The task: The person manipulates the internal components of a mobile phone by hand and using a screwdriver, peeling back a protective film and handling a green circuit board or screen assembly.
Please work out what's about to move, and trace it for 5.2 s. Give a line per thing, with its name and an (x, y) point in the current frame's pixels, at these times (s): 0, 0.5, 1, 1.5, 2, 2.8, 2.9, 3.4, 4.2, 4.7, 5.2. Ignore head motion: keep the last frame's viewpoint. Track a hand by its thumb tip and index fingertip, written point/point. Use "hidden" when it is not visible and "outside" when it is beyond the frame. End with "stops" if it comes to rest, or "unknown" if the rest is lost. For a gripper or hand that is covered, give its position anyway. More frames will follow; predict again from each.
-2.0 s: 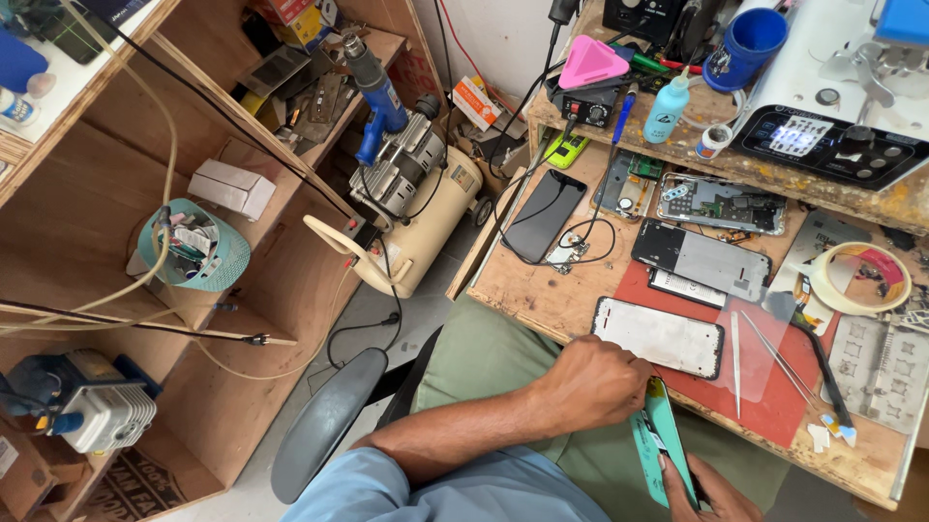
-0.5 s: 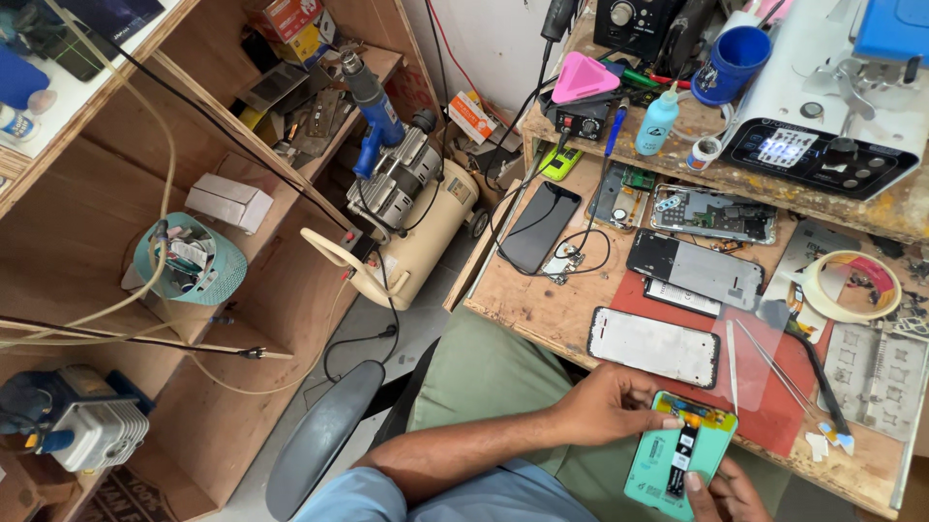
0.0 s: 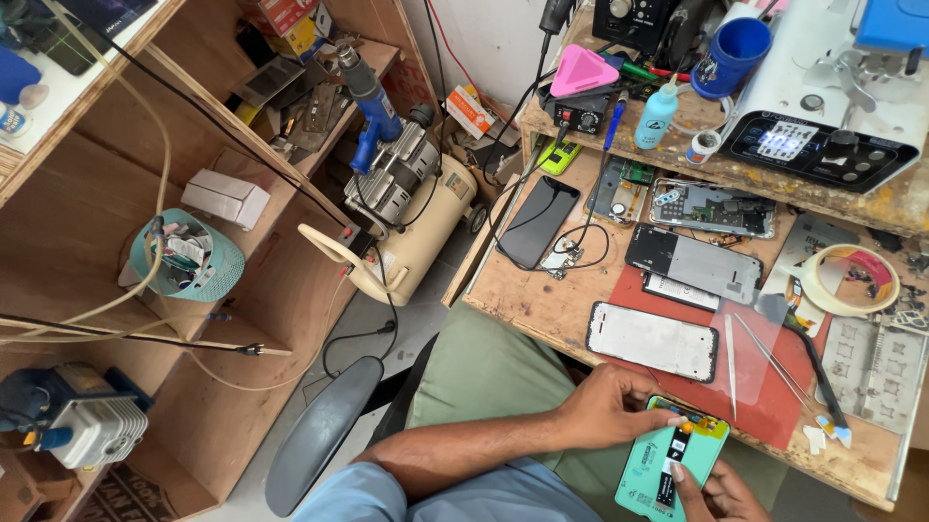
green phone screen assembly: (669, 461) (686, 460) (695, 464) (726, 492) (732, 487) (731, 484) (732, 485) (753, 491) (758, 489) (789, 496) (780, 497)
left hand: (675, 421)/(668, 416) (685, 421)/(683, 402) (664, 407)/(677, 401) (701, 439)/(708, 439) (691, 461)/(687, 463) (684, 466)/(675, 454) (682, 462)/(676, 453) (676, 478)/(680, 484) (678, 487)/(676, 477) (692, 508)/(690, 503) (684, 446)/(690, 443)
right hand: (679, 469)/(692, 451) (688, 463)/(703, 440) (705, 472)/(707, 458) (730, 503)/(737, 488) (733, 495)/(742, 482) (730, 496)/(741, 484) (731, 496)/(741, 483) (757, 499)/(762, 485) (753, 499)/(766, 487) (801, 512)/(804, 497) (780, 516)/(788, 494)

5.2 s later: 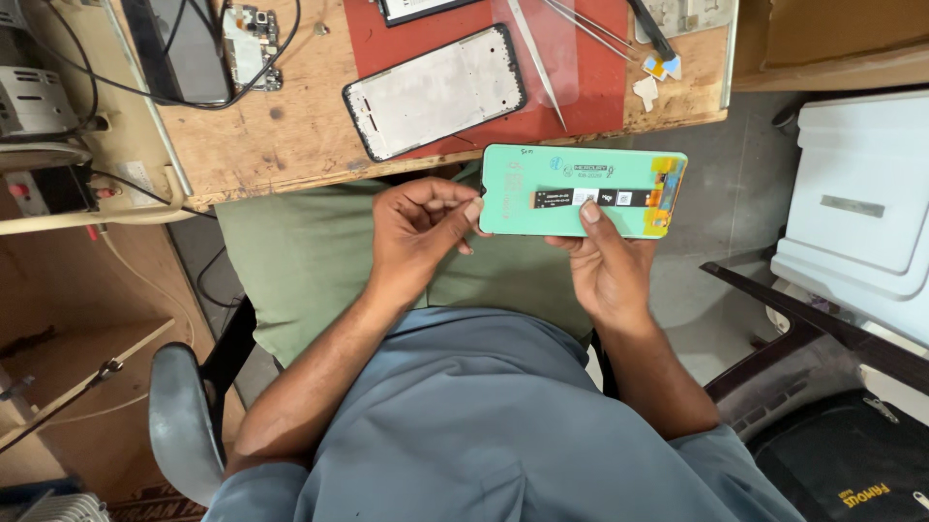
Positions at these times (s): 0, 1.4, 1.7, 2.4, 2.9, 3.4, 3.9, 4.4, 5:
green phone screen assembly: (584, 191) (599, 197) (599, 206) (604, 187) (603, 186) (608, 193) (606, 212) (605, 193) (599, 205)
left hand: (474, 208)/(480, 198) (474, 221)/(472, 229) (472, 221)/(460, 226) (454, 215)/(454, 225) (482, 214)/(489, 213) (477, 217)/(483, 221) (476, 219)/(469, 225) (466, 201)/(471, 201) (469, 176)/(471, 174)
right hand: (591, 209)/(593, 176) (592, 219)/(614, 185) (586, 229)/(614, 198) (606, 207)/(617, 176) (605, 208)/(614, 177) (603, 214)/(620, 185) (591, 238)/(640, 205) (602, 217)/(616, 184) (587, 227)/(613, 193)

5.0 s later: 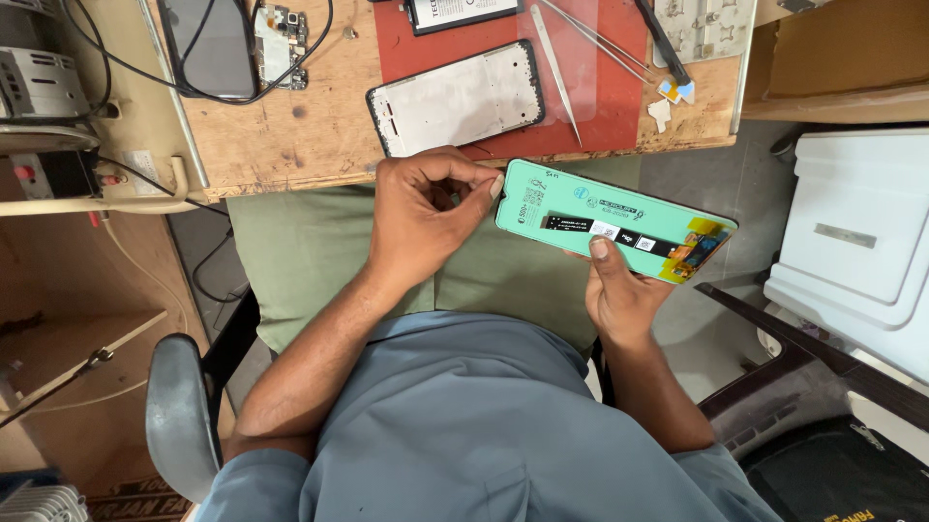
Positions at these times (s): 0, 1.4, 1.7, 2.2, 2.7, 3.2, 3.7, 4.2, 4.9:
green phone screen assembly: (615, 220) (610, 222) (606, 227) (604, 226) (617, 220) (588, 232) (580, 233) (562, 232) (562, 242)
left hand: (493, 184)/(495, 182) (301, 127)/(319, 167) (334, 128)/(333, 116) (487, 209)/(479, 206) (448, 184)/(429, 204) (481, 197)/(481, 190) (472, 206)/(469, 193) (460, 225)/(454, 219) (443, 209)/(439, 203)
right hand: (601, 242)/(627, 210) (608, 237)/(627, 203) (602, 242)/(620, 209) (598, 241)/(624, 210) (612, 235)/(634, 201) (586, 247)/(607, 215) (581, 247)/(604, 211) (570, 246)/(580, 214) (567, 255)/(578, 219)

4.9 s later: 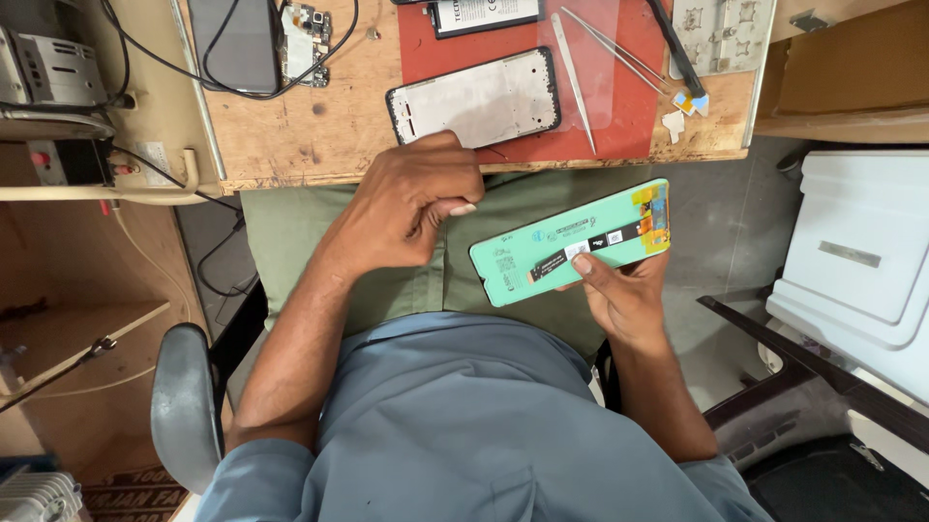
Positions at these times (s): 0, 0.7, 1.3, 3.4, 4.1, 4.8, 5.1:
green phone screen assembly: (572, 242) (574, 245) (557, 239) (378, 209) (376, 195) (388, 167) (446, 248)
blue-handled electric screwdriver: hidden hidden hidden hidden outside (535, 209) (559, 185)
left hand: (456, 205)/(452, 199) (461, 247)/(470, 239) (451, 269)/(450, 263) (366, 216)/(363, 196) (358, 208)/(360, 191) (364, 245)/(359, 166) (393, 270)/(440, 206)
right hand: (576, 256)/(589, 220) (577, 260)/(596, 224) (563, 256)/(571, 233) outside outside (502, 189)/(531, 145) (503, 187)/(522, 126)

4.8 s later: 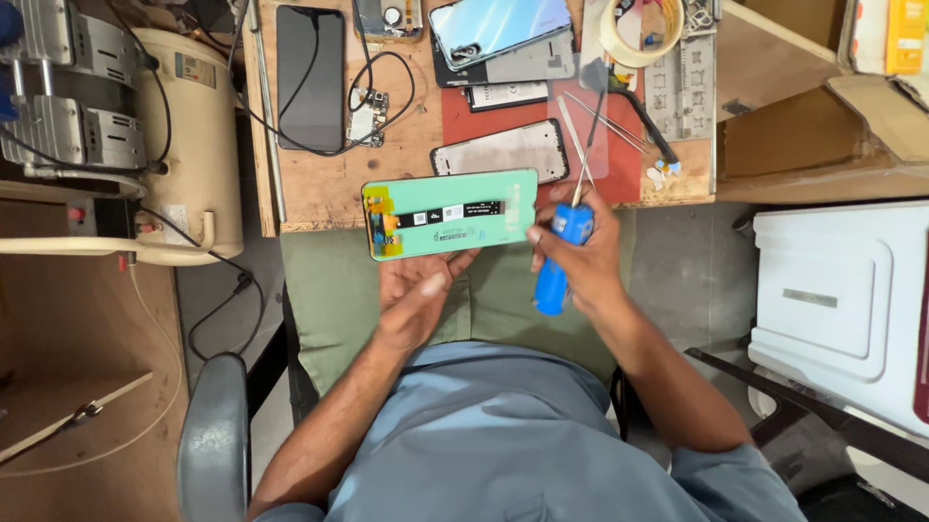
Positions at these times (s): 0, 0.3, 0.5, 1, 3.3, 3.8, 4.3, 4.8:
green phone screen assembly: (450, 213) (491, 283) (465, 294) (444, 269) (336, 108) (335, 91) (333, 66) (333, 66)
blue-handled electric screwdriver: (563, 249) (587, 228) (550, 249) (554, 308) (555, 301) (558, 303) (532, 297) (492, 311)
left hand: (429, 279)/(423, 212) (451, 302)/(484, 247) (483, 272)/(492, 250) (453, 244)/(462, 222) (323, 41)/(293, 21) unknown
right hand: (534, 233)/(557, 197) (539, 230)/(553, 181) (522, 241)/(524, 199) (548, 304)/(547, 264) (539, 294)/(538, 262) (541, 295)/(539, 264) (522, 288)/(573, 223) (640, 201)/(649, 181)

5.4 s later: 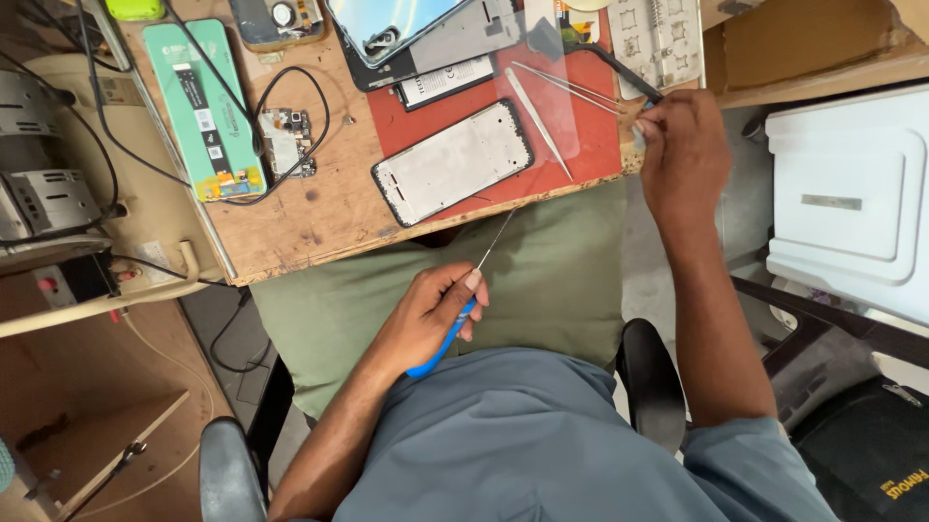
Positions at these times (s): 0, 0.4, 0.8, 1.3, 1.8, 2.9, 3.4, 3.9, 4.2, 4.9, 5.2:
blue-handled electric screwdriver: (451, 325) (453, 323) (451, 328) (450, 324) (451, 334) (478, 408) (398, 339) (438, 337) (389, 377) (376, 375) (291, 350)
metal tweezers: (569, 88) (569, 88) (579, 86) (543, 178) (509, 266) (531, 390) (485, 299) (456, 315) (461, 366) (479, 464) hidden
left hand: (476, 275)/(478, 305) (474, 270)/(478, 301) (474, 272)/(476, 304) (469, 268)/(475, 295) (477, 276)/(479, 305) (473, 410)/(472, 408) (405, 310)/(409, 343) (444, 337)/(440, 344) (440, 376)/(456, 369) (424, 424)/(420, 418) (291, 353)/(301, 351)
right hand: (647, 126)/(653, 125) (633, 128)/(636, 113) (607, 109)/(617, 104) (579, 231)/(582, 222) (509, 276)/(494, 257) (550, 394)/(558, 407) (499, 306)/(481, 323) (469, 318)/(465, 344) (483, 363)/(484, 396) (488, 454)/(495, 479) (634, 320)/(610, 333)

